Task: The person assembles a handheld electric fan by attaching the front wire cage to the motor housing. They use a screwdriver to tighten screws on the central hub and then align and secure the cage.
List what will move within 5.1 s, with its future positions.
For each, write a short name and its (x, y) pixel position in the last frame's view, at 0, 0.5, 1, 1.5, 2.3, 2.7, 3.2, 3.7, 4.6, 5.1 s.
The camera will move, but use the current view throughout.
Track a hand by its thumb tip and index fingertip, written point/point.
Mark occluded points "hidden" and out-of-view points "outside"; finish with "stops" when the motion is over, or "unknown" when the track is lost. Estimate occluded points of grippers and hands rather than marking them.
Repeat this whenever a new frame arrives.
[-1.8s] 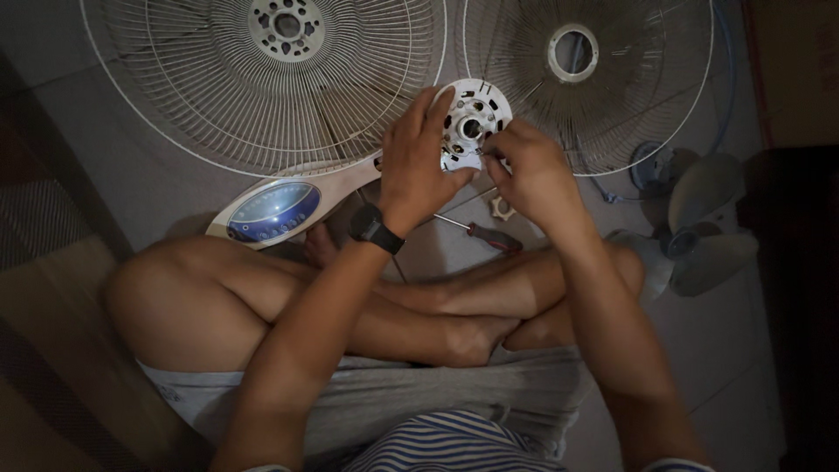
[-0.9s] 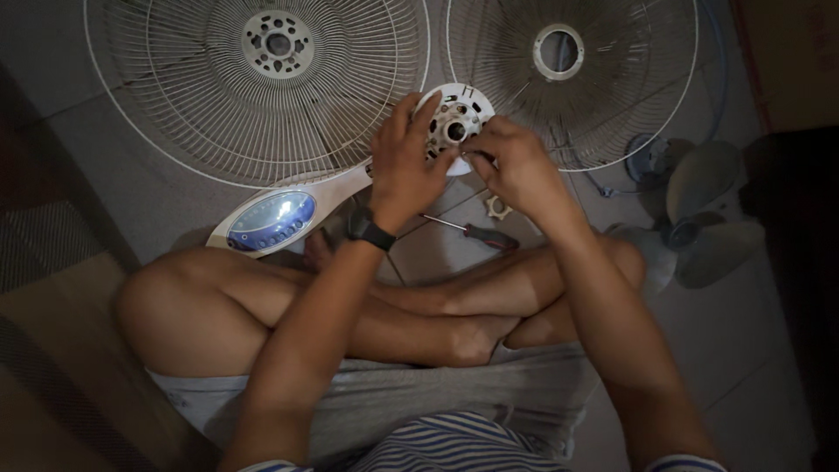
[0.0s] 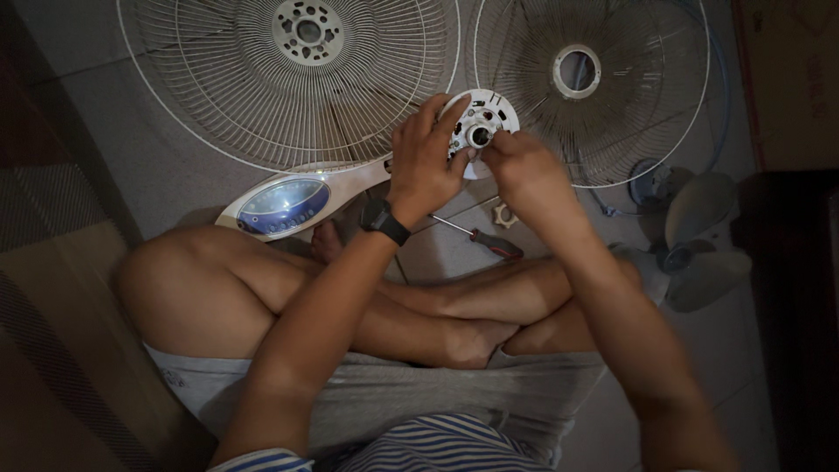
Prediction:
red and gray screwdriver: (482, 239) (482, 239) (482, 239) (478, 232) (586, 195) (576, 186) (567, 181) (558, 168) (520, 154) (511, 155)
left hand: (469, 155)/(465, 97) (470, 154)/(465, 97) (480, 170)/(470, 138) (479, 159)/(475, 149) (477, 159)/(480, 147) (479, 157)/(475, 153) (478, 158)/(475, 150) (476, 160)/(477, 151) (486, 173)/(481, 148) (488, 172)/(480, 146)
right hand: (497, 163)/(484, 153) (495, 169)/(490, 162) (500, 161)/(494, 142) (485, 248)/(489, 221) (594, 211)/(620, 194) (575, 195)/(610, 184) (568, 189)/(603, 178) (566, 192)/(588, 159) (526, 179)/(551, 149) (533, 182)/(535, 140)

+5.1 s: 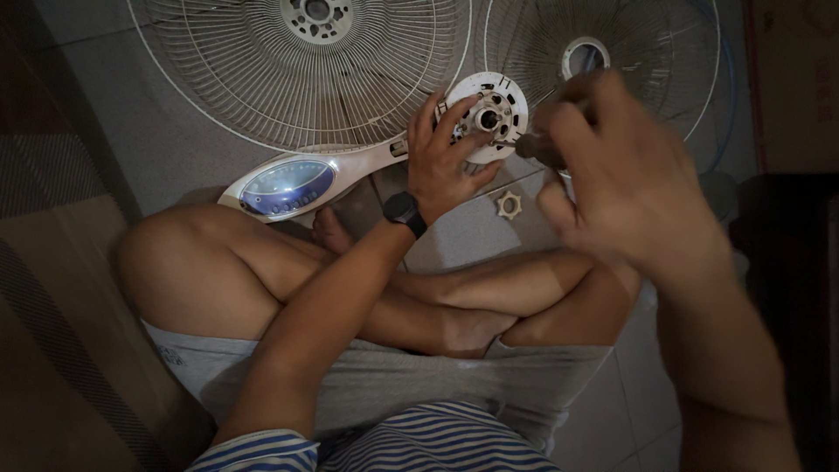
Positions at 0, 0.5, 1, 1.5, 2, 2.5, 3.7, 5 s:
red and gray screwdriver: (530, 146) (532, 153) (526, 155) (541, 152) (580, 146) (587, 128) (548, 125) (550, 134)
right hand: (549, 174)/(554, 131) (556, 185)/(558, 155) (542, 188)/(545, 160) (552, 200)/(547, 163) (564, 198)/(566, 148) (578, 179)/(589, 149) (544, 190)/(535, 133) (548, 140)/(602, 133)

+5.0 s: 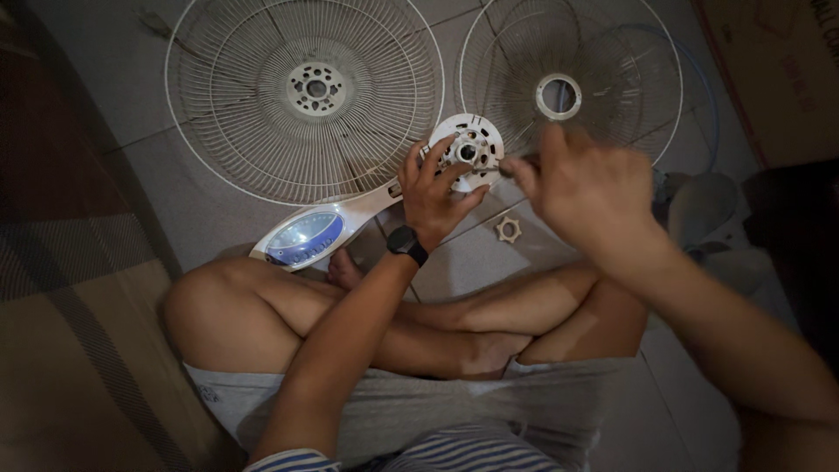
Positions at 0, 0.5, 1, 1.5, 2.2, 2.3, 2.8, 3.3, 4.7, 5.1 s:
red and gray screwdriver: (510, 167) (509, 171) (496, 179) (496, 172) (502, 169) (503, 171) (502, 177) (567, 183) (557, 213) (562, 232)
white wire fan cage with perforated hub: (316, 89) (316, 89) (316, 89) (316, 89) (316, 89) (316, 89) (316, 89) (316, 89) (304, 79) (306, 30)
white fan body with motor housing and blue panel: (384, 195) (382, 197) (382, 196) (383, 196) (378, 195) (381, 195) (379, 195) (380, 191) (376, 180) (376, 180)
left hand: (482, 191)/(466, 170) (480, 190)/(465, 167) (477, 193)/(466, 169) (480, 192)/(465, 169) (475, 187)/(459, 166) (477, 190)/(460, 168) (479, 187)/(459, 166) (476, 186)/(460, 164) (231, 166)/(227, 151) (239, 154)/(219, 140)
right hand: (510, 171)/(555, 158) (495, 185)/(547, 179) (479, 192)/(516, 174) (513, 196)/(495, 179) (518, 191)/(507, 173) (512, 189)/(507, 171) (500, 173)/(534, 175) (589, 197)/(604, 178) (545, 229)/(558, 212) (475, 241)/(503, 202)

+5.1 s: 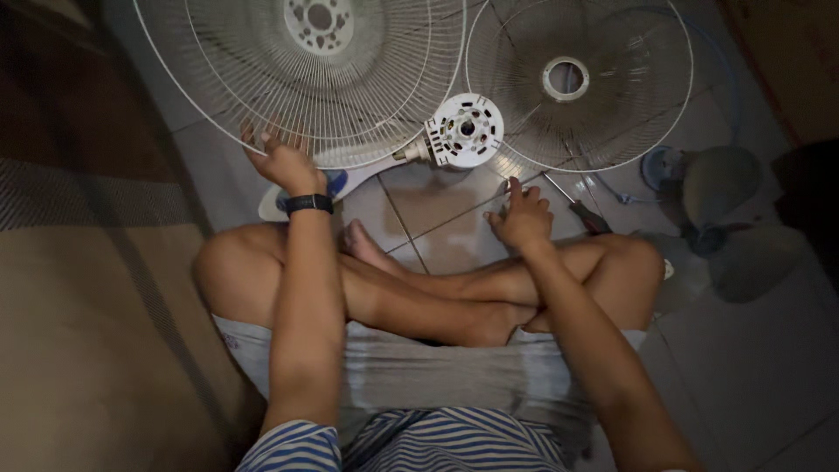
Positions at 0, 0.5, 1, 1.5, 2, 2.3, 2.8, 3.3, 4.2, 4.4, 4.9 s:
white wire fan cage with perforated hub: (319, 18) (322, 13) (337, 11) (361, 0) (392, 4) (422, 44) (429, 33) (437, 47) (472, 93) (477, 103) (491, 116)
white fan body with motor housing and blue panel: (392, 159) (386, 152) (384, 149) (383, 140) (389, 142) (390, 137) (374, 139) (417, 182) (380, 189) stops
left hand: (264, 135)/(248, 123) (280, 134)/(275, 123) (299, 131)/(297, 123) (296, 117)/(306, 104) (295, 88)/(330, 98) (321, 81)/(317, 95) (483, 126)/(458, 94) (457, 125)/(445, 123) (435, 246)/(436, 246) (433, 254)/(435, 251) (327, 144)/(300, 134)
right hand: (487, 219)/(516, 179) (435, 174)/(485, 110) (457, 176)/(494, 102) (434, 170)/(496, 107) (462, 163)/(487, 113) (464, 160)/(477, 121) (466, 159)/(485, 114) (462, 155)/(487, 96) (652, 101)/(618, 78) (611, 154)/(626, 94) (611, 232)/(641, 175)

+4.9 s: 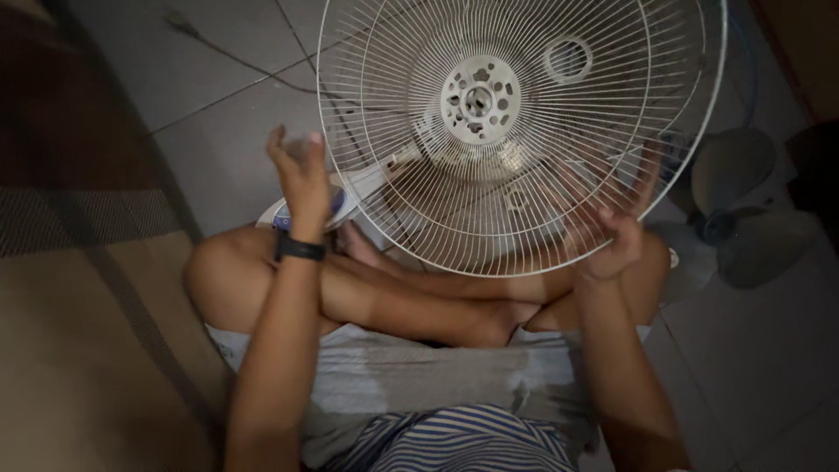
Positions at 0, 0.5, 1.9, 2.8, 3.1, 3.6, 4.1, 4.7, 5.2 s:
white wire fan cage with perforated hub: (478, 100) (457, 109) (439, 137) (435, 118) (431, 111) (432, 120) (451, 145) (449, 137) (437, 122)
left hand: (315, 134)/(289, 125) (336, 131)/(328, 123) (326, 148)/(310, 143) (322, 148)/(302, 140) (317, 140)/(302, 136) (319, 147)/(296, 137) (307, 113)/(292, 105) (324, 161)/(328, 166) (323, 175)/(315, 161)
right hand: (610, 218)/(644, 155) (597, 192)/(611, 139) (559, 218)/(574, 176) (572, 182)/(572, 142) (575, 170)/(572, 122) (569, 188)/(569, 139) (537, 262)/(554, 229) (571, 222)/(548, 206) (554, 204)/(573, 166)

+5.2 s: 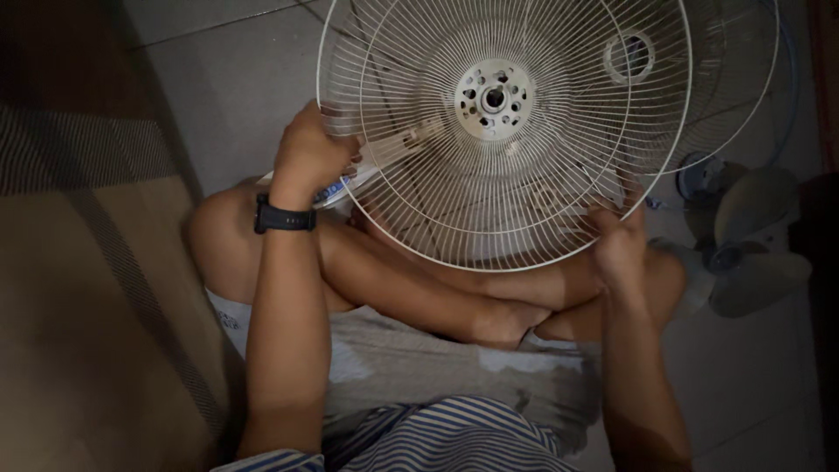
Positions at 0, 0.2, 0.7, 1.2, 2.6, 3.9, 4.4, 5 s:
white wire fan cage with perforated hub: (494, 100) (500, 105) (501, 118) (503, 118) (501, 120) (506, 121) (506, 122) (504, 114)
left hand: (356, 137)/(346, 117) (363, 138)/(347, 120) (364, 111)/(331, 73) (367, 170)/(337, 162) (355, 120)/(327, 125) (369, 92)/(321, 57) (356, 83)/(343, 93) (351, 117)/(336, 117)
right hand: (595, 212)/(621, 174) (616, 205)/(643, 167) (591, 231)/(629, 190) (629, 199)/(667, 157) (580, 240)/(610, 210) (589, 247)/(628, 209) (642, 200)/(679, 167) (675, 157)/(705, 106)

